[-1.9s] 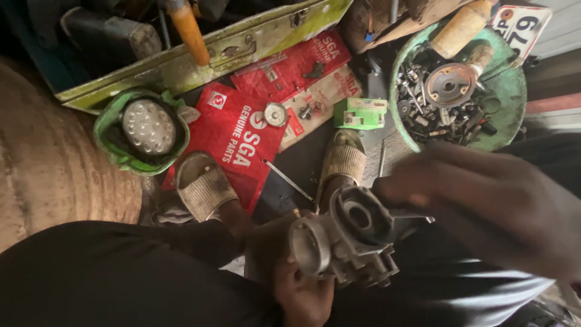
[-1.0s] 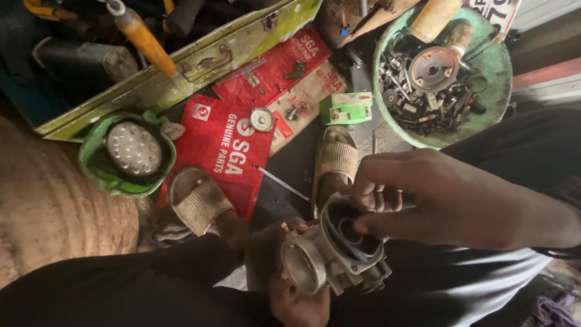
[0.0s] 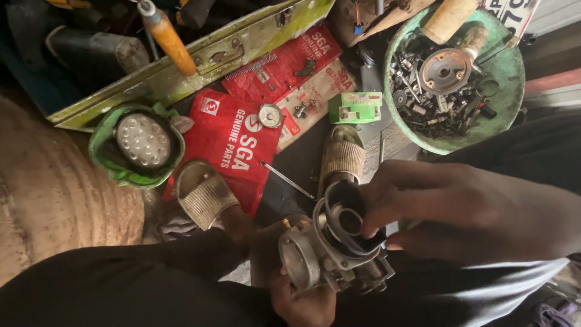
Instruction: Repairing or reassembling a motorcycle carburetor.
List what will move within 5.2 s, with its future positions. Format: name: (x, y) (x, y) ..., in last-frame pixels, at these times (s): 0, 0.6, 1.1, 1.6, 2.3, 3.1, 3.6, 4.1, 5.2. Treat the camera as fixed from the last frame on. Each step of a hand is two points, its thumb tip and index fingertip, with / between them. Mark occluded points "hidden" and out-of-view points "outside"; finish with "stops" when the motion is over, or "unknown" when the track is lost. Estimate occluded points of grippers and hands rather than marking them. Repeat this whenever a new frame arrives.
metal carburetor body: (334, 253) (336, 251) (338, 249) (338, 249) (349, 255) (356, 260) (352, 262) (348, 258) (330, 279)
carburetor slide with black rubber diaphragm: (350, 218) (346, 215) (354, 217) (354, 227) (365, 245) (373, 253) (369, 240) (363, 237) (335, 288)
left hand: (281, 265)/(297, 227) (282, 267)/(296, 226) (286, 263)/(298, 231) (311, 261)/(303, 232) (292, 267)/(308, 224) (300, 266)/(321, 229) (299, 268)/(316, 226) (293, 267)/(314, 226) (287, 251)/(323, 238)
right hand: (401, 250)/(370, 231) (381, 256)/(359, 223) (372, 240)/(386, 228) (376, 257)/(351, 259) (386, 246)/(346, 213) (385, 246)/(373, 240) (410, 274)/(387, 265) (388, 290)/(376, 238) (390, 312)/(348, 285)

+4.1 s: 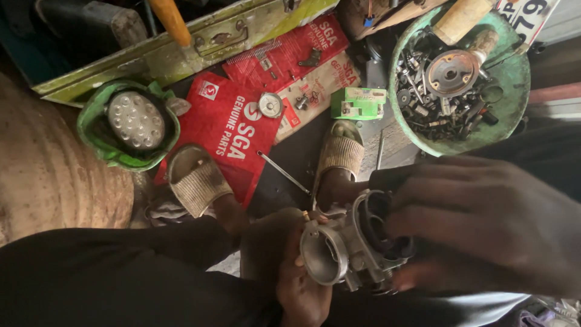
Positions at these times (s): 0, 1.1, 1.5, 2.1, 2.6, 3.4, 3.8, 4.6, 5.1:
metal carburetor body: (352, 249) (329, 269) (331, 269) (328, 257) (321, 268) (344, 255) (350, 247) (334, 245) (338, 243)
carburetor slide with black rubber diaphragm: (379, 227) (348, 277) (349, 278) (352, 251) (347, 253) (345, 243) (345, 230) (317, 233) (328, 225)
left hand: (296, 255)/(318, 215) (288, 238)/(326, 228) (288, 238)/(329, 222) (285, 236)/(322, 219) (286, 232)/(328, 226) (290, 233)/(327, 219) (291, 232)/(322, 220) (283, 235)/(321, 237) (283, 237)/(322, 235)
right hand: (402, 282)/(393, 229) (404, 305)/(364, 274) (392, 305)/(353, 269) (368, 277)/(368, 241) (380, 273)/(378, 262) (384, 252)/(351, 234) (376, 238)/(346, 219) (339, 265)/(313, 217) (361, 267)/(334, 223)

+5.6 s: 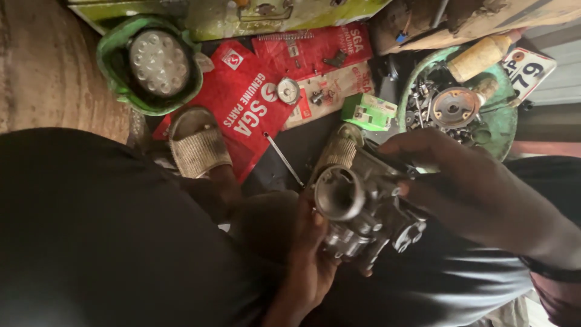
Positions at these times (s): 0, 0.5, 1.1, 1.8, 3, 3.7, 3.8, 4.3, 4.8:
metal carburetor body: (365, 209) (373, 206) (374, 210) (368, 212) (360, 249) (353, 251) (352, 250) (352, 256) (358, 265)
carburetor slide with black rubber diaphragm: (390, 160) (400, 165) (398, 175) (404, 174) (410, 252) (413, 254) (413, 254) (415, 255) (418, 271)
left hand: (318, 214)/(329, 183) (369, 260)/(337, 205) (375, 256)/(344, 209) (338, 235)/(337, 196) (316, 225)/(342, 206) (317, 218)/(337, 206) (326, 218)/(338, 205) (304, 223)/(338, 212) (305, 228)/(341, 213)
right hand: (406, 190)/(389, 155) (438, 189)/(409, 153) (411, 203)/(387, 154) (415, 214)/(384, 149) (420, 279)/(403, 207) outside/(377, 207) (402, 326)/(376, 202) (444, 321)/(420, 231) outside/(428, 280)

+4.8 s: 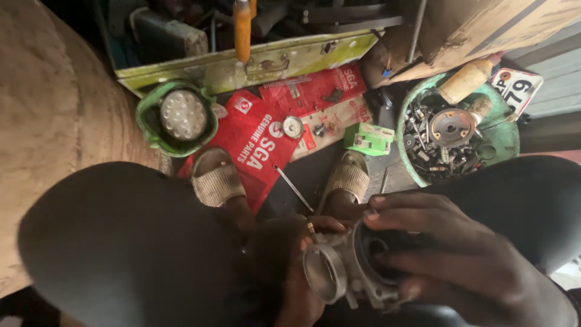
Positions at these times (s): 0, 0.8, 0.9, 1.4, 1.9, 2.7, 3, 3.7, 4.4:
metal carburetor body: (350, 268) (433, 258) (392, 237) (390, 225) (410, 236) (411, 236) (411, 234) (425, 245) (473, 309)
carburetor slide with black rubber diaphragm: (378, 252) (509, 248) (443, 241) (427, 215) (432, 227) (429, 227) (426, 224) outside (500, 217)
left hand: (299, 237)/(332, 224) (354, 245)/(356, 207) (341, 230)/(324, 185) (406, 293)/(336, 197) (449, 281)/(418, 181) (419, 257)/(406, 177) (419, 251)/(404, 173) (392, 229)/(420, 176) (492, 221)/(491, 194)
right hand: (401, 304)/(385, 257) (532, 288)/(518, 267) (468, 278)/(482, 266) (432, 240)/(440, 235) (423, 280)/(437, 220) (424, 259)/(437, 247) (426, 250)/(452, 243) outside (540, 202)/(493, 186)

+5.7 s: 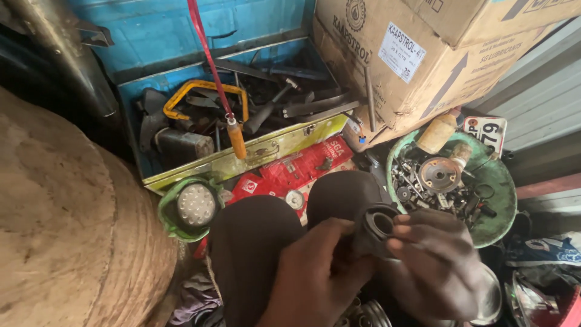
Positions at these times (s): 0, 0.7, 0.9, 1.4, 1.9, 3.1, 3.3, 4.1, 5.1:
carburetor slide with black rubber diaphragm: (376, 230) (359, 247) (364, 246) (369, 224) (346, 224) (346, 244) (348, 245) (340, 233) (338, 229)
left hand: (371, 263)/(359, 235) (354, 270)/(358, 220) (365, 266)/(356, 216) (351, 246)/(335, 203) (342, 238)/(326, 226) (337, 231)/(323, 208) (341, 228)/(333, 217) (326, 222)/(324, 214) (314, 222)/(320, 217)
right hand: (387, 244)/(397, 241) (374, 241)/(370, 218) (378, 234)/(384, 216) (386, 216)/(395, 205) (373, 235)/(380, 214) (359, 229)/(352, 224) (357, 229)/(349, 221) (367, 229)/(361, 215) (371, 239)/(365, 215)

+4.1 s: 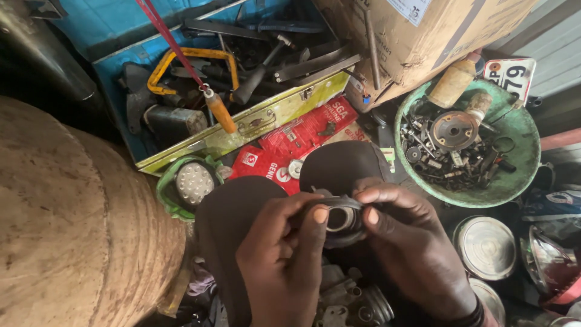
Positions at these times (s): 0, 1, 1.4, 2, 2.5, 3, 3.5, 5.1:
carburetor slide with black rubber diaphragm: (340, 220) (337, 217) (342, 218) (361, 214) (355, 213) (351, 206) (355, 225) (366, 219)
left hand: (322, 212)/(321, 201) (309, 212)/(316, 204) (344, 225)/(328, 197) (335, 223)/(324, 208) (324, 220)/(315, 193) (341, 223)/(327, 193) (336, 222)/(334, 208) (320, 216)/(341, 207)
right hand: (371, 212)/(365, 196) (376, 228)/(368, 200) (376, 226)/(368, 199) (376, 226)/(378, 201) (376, 226)/(372, 204) (366, 228)/(372, 205) (388, 216)/(375, 202) (387, 233)/(379, 185)

